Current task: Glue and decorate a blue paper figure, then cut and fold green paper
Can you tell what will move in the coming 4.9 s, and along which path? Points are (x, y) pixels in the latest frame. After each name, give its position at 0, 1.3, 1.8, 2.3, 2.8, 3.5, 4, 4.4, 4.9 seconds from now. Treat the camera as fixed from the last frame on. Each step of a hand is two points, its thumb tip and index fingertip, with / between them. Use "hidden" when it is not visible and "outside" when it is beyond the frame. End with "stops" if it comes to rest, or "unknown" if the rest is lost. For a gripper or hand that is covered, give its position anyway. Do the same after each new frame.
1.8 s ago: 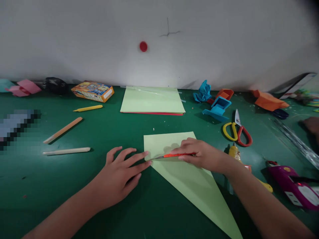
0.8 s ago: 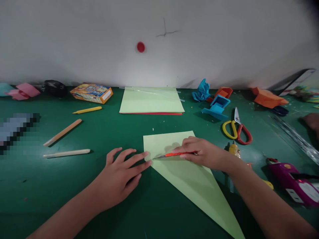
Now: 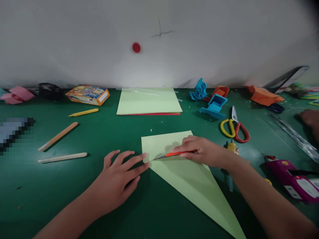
orange utility knife: (177, 153) (180, 152) (181, 152) (182, 152) (183, 152) (185, 152) (186, 151) stops
right hand: (180, 155)/(170, 151) (183, 154)/(173, 150) (184, 154)/(174, 151) (186, 154)/(174, 151) (187, 155)/(176, 151) (188, 154)/(177, 151) (190, 154)/(178, 150) stops

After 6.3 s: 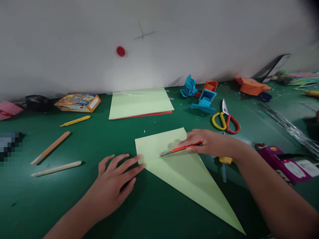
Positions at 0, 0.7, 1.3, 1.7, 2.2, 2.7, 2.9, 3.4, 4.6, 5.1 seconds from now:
orange utility knife: (181, 148) (183, 148) (183, 147) (184, 148) (185, 147) (186, 147) (186, 147) (187, 147) stops
right hand: (185, 150)/(175, 148) (186, 150)/(176, 148) (187, 150)/(177, 148) (188, 150)/(176, 148) (188, 150)/(177, 147) (189, 150)/(178, 147) (190, 150)/(178, 147) (191, 149)/(179, 148) (192, 147)/(181, 147) (193, 147)/(182, 146)

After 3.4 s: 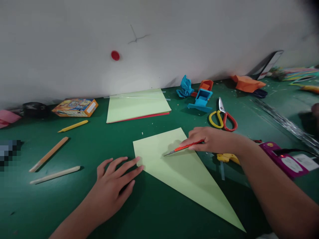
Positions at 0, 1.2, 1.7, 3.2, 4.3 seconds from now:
orange utility knife: (184, 147) (186, 146) (187, 146) (190, 144) (192, 144)
right hand: (188, 148)/(177, 148) (189, 147)/(179, 147) (190, 147)/(180, 146) (195, 144)/(184, 145) (198, 143)/(187, 144)

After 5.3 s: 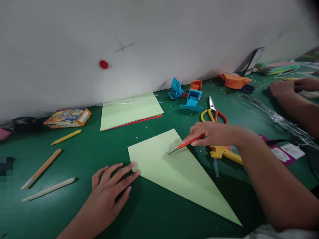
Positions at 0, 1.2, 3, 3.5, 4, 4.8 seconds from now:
orange utility knife: (188, 143) (190, 142) hidden (197, 140) (198, 138) (201, 138)

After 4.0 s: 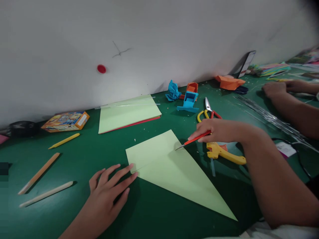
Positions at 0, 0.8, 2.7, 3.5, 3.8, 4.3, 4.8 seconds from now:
orange utility knife: (194, 139) (197, 138) (208, 132) (194, 129) (192, 131) (189, 134) (189, 134)
green paper folded into a triangle: (179, 174) (179, 173) (177, 172) (180, 177) (184, 192) (183, 187) (176, 191)
green paper strip: hidden hidden (153, 148) (153, 148) (153, 148) (150, 146) (151, 141)
left hand: (124, 187)/(137, 174) (124, 186)/(137, 174) (123, 186)/(136, 174) (122, 189)/(134, 174) (125, 197)/(138, 192) (131, 207)/(152, 199) (126, 198)/(138, 195)
right hand: (198, 141)/(188, 140) (200, 140)/(190, 139) (210, 134)/(198, 135) (192, 132)/(183, 126) (192, 135)/(182, 127) (180, 151)/(159, 147) (177, 145)/(161, 142)

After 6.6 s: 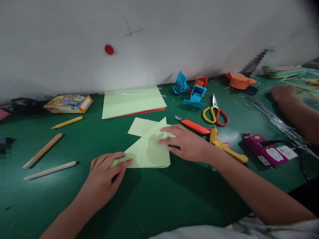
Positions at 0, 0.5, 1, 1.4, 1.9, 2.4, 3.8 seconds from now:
green paper folded into a triangle: (151, 149) (151, 151) (152, 150) (151, 151) (149, 149) (144, 156) (66, 108)
green paper strip: (147, 127) (147, 127) (147, 127) (147, 127) (146, 127) (148, 130) (87, 156)
left hand: (121, 167)/(132, 161) (122, 168)/(132, 161) (122, 168)/(131, 161) (114, 166)/(124, 163) (119, 167)/(124, 154) (105, 162)/(111, 152) (47, 147)/(37, 145)
right hand: (168, 147)/(158, 144) (171, 169)/(156, 154) (172, 168)/(159, 161) (172, 165)/(159, 160) (173, 150)/(161, 128) (172, 145)/(165, 123) (118, 145)/(112, 121)

